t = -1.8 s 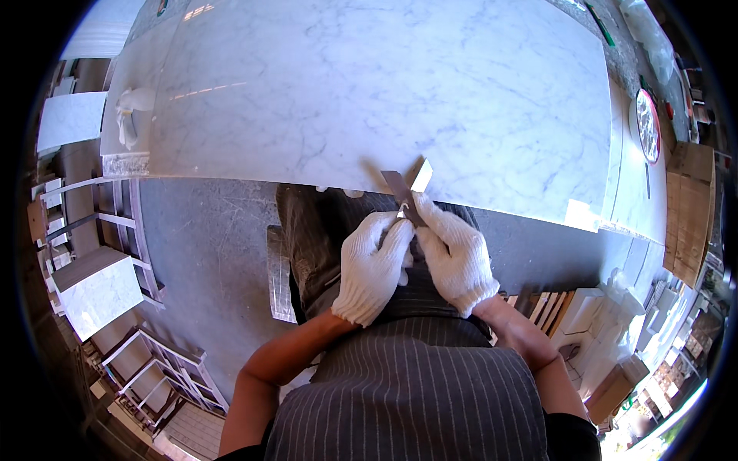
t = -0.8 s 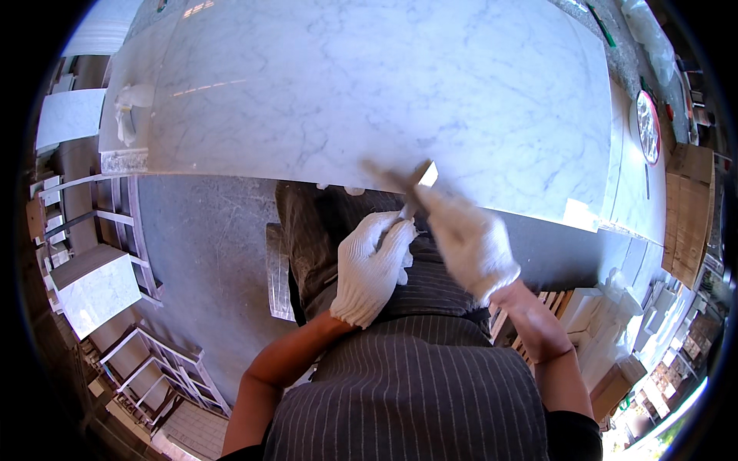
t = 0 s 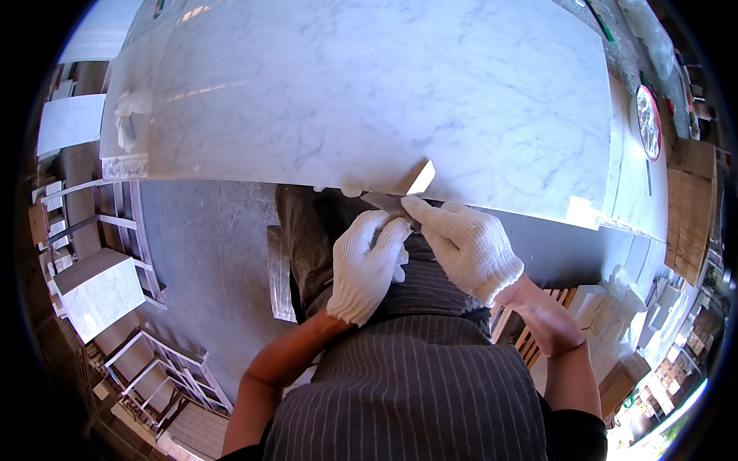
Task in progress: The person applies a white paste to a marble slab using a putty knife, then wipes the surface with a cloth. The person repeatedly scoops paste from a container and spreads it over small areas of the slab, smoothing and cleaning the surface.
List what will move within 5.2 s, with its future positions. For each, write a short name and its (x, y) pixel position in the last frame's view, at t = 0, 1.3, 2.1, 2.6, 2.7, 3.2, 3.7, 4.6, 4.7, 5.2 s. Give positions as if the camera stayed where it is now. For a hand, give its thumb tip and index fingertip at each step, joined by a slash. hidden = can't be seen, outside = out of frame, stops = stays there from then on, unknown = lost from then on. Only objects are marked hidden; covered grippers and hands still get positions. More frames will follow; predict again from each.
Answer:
thin steel scraper blade: (385, 203) (404, 187) (389, 199) (430, 169) (411, 208) (416, 201) (446, 163) (593, 127) (650, 141) hidden
steel putty blade with angled tip: (421, 181) (420, 180) (420, 181) (421, 198) (429, 191) (429, 191) (400, 169) (341, 128) (338, 139) (435, 190)
left hand: (404, 224)/(403, 220) (403, 221)/(405, 222) (402, 220)/(403, 224) (390, 229)/(395, 207) (389, 230)/(396, 208) (395, 224)/(403, 209) (388, 215)/(390, 191) (314, 171)/(309, 152) (307, 181)/(306, 161) (397, 223)/(403, 204)
right hand: (434, 212)/(418, 182) (436, 215)/(431, 185) (430, 226)/(418, 197) (460, 207)/(452, 176) (451, 233)/(438, 205) (453, 233)/(445, 202) (469, 202)/(480, 146) (599, 170)/(604, 137) (658, 166)/(658, 150) (652, 144)/(653, 142)

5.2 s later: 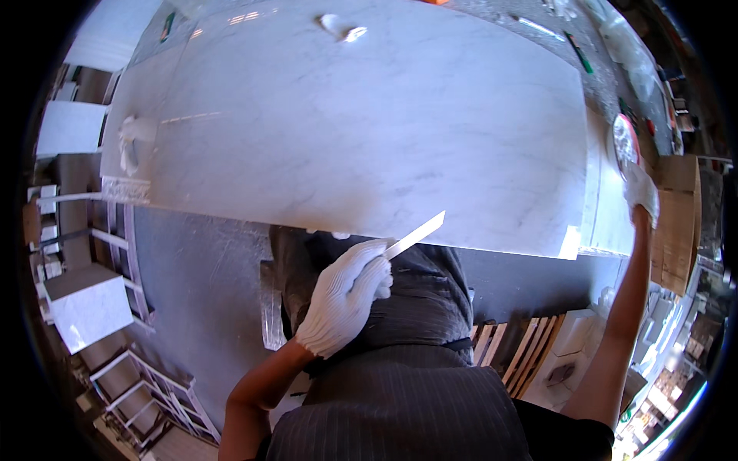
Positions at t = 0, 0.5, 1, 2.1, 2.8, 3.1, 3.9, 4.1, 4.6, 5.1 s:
steel putty blade with angled tip: (416, 234) (456, 226) (503, 186) (329, 172) (324, 169) (318, 173) (313, 169) (314, 186) (317, 179) (320, 173)
left hand: (382, 264)/(387, 246) (417, 270)/(422, 243) (382, 294)/(359, 288) (406, 319)/(413, 292) (406, 320)/(412, 294) (407, 320)/(414, 293) (407, 318)/(412, 292) (398, 316)/(402, 292) (360, 295)/(360, 277) (323, 276)/(326, 263)
right hand: (630, 167)/(632, 165) (450, 254)/(431, 228) (491, 215)/(477, 202) (367, 185)/(353, 167) (365, 178)/(348, 163) (358, 181)/(340, 168) (354, 167)/(332, 159) (354, 177)/(333, 169) (357, 173)/(335, 164) (355, 178)/(334, 171)

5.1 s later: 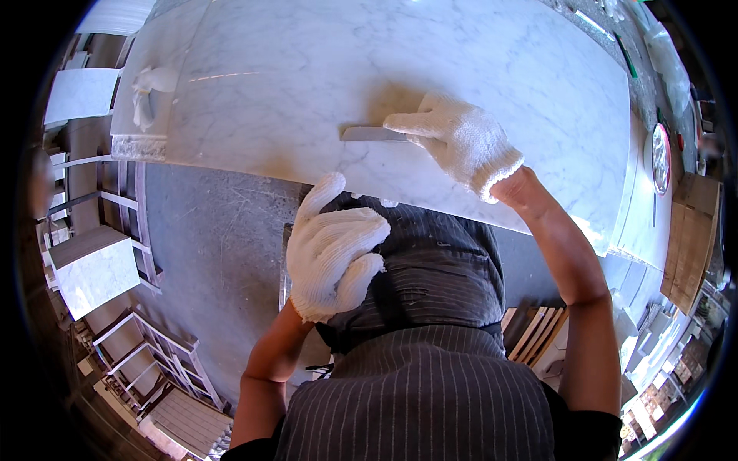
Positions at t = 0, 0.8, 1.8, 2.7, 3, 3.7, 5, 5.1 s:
steel putty blade with angled tip: (372, 134) (377, 148) (389, 174) (381, 146) (380, 157) (374, 162) (365, 163) (367, 144)
small white wiping cloth: hidden hidden outside (347, 16) (305, 100) (308, 109) stops
left hand: (374, 248)/(380, 234) (352, 227)/(358, 216) (374, 54)/(366, 21) (342, 51)/(343, 31) (305, 137)/(305, 117) (322, 139)/(313, 125) (319, 136)/(311, 115) (317, 136)/(310, 115)
right hand: (411, 143)/(389, 133) (422, 149)/(405, 136) (434, 183)/(418, 171) (433, 162)/(406, 140) (427, 168)/(402, 150) (422, 172)/(401, 153) (411, 159)/(387, 146) (412, 147)/(386, 132)

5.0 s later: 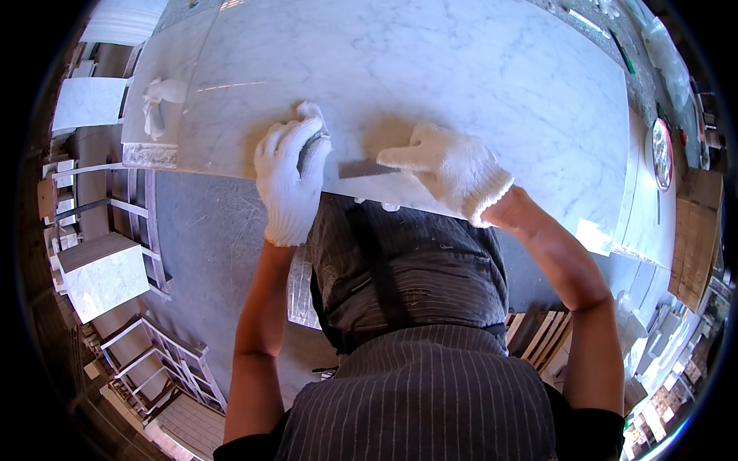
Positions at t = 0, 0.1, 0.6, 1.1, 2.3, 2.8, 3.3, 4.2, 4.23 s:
steel putty blade with angled tip: (367, 168) (368, 150) (388, 165) (389, 154) (403, 230) (393, 273) (398, 268) hidden hidden
small white wiping cloth: (311, 119) (312, 117) (311, 116) (313, 116) (305, 103) (411, 175) (353, 118) (388, 66) (393, 64)
left hand: (322, 143)/(315, 124) (321, 143)/(314, 123) (325, 145)/(315, 122) (323, 146)/(316, 126) (308, 133)/(305, 120) (388, 198)/(414, 192) (351, 146)/(355, 144) (401, 120)/(404, 101) (401, 120)/(403, 102)
right hand: (411, 163)/(388, 151) (412, 151)/(386, 138) (436, 178)/(414, 159) (432, 172)/(412, 152) (445, 232)/(420, 217) (443, 272)/(409, 243) (443, 274)/(416, 242) (475, 242)/(453, 233) (480, 227)/(459, 219)

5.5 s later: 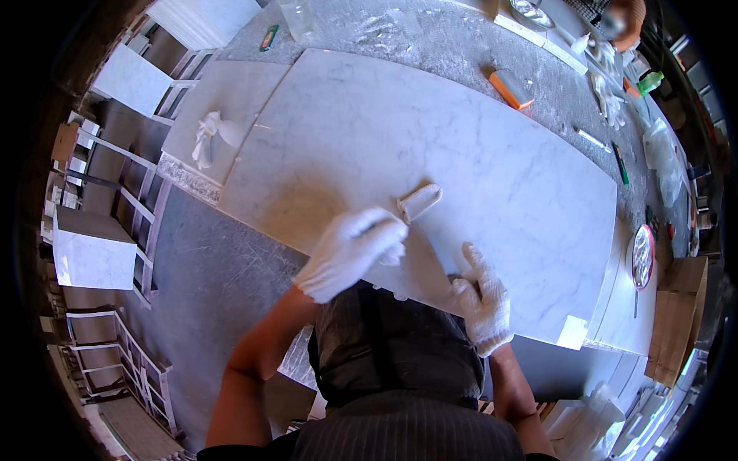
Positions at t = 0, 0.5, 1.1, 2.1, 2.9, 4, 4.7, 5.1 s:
steel putty blade with angled tip: (439, 256) (455, 237) (437, 265) (441, 284) (537, 278) (555, 275) (559, 263) (565, 271)
left hand: (403, 233)/(404, 244) (411, 266)/(407, 261) (438, 246)/(438, 246) (436, 269)/(440, 260) (448, 359)/(472, 322) (396, 329)/(399, 300) (413, 357)/(423, 334) (350, 221)/(350, 200)
right hand: (461, 285)/(468, 248) (462, 273)/(474, 238) (436, 280)/(440, 264) (439, 295)/(430, 293) (519, 299)/(516, 290) (545, 293)/(545, 286) (547, 281)/(545, 274) (552, 290)/(554, 283)

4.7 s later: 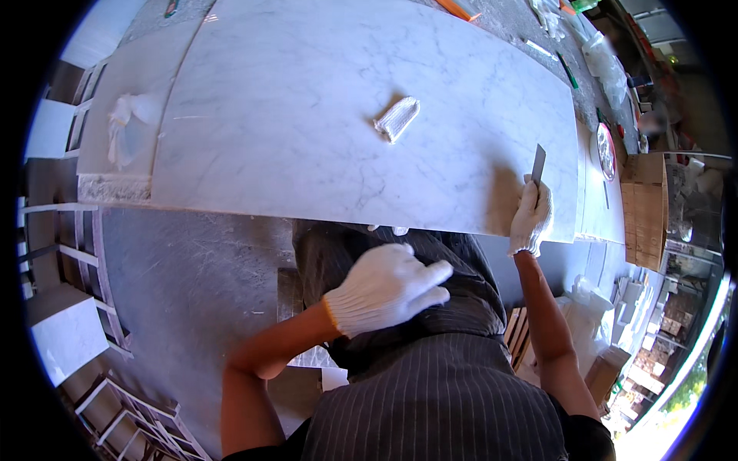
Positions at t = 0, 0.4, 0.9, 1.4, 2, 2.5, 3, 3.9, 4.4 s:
steel putty blade with angled tip: (539, 164) (546, 171) (539, 175) (527, 166) (523, 169) (525, 164) (521, 167) (489, 194) (491, 207)
small white wiping cloth: (397, 119) (397, 119) (397, 119) (401, 108) (399, 196) (396, 139) (391, 196) (366, 139) (371, 95)
left hand: (439, 293)/(440, 265) (320, 161)/(317, 133) (313, 178)/(310, 181) (398, 144)/(402, 116) (397, 197)/(413, 181) (399, 168)/(404, 155) (393, 197)/(398, 183) (431, 187)/(441, 161) (475, 165)/(487, 133)
right hand: (533, 183)/(526, 177) (539, 190)/(536, 185) (533, 194)/(530, 191) (526, 189)/(527, 182) (525, 192)/(529, 186) (524, 192)/(526, 185) (522, 194)/(522, 186) (500, 215)/(499, 210) (499, 226)/(499, 217)

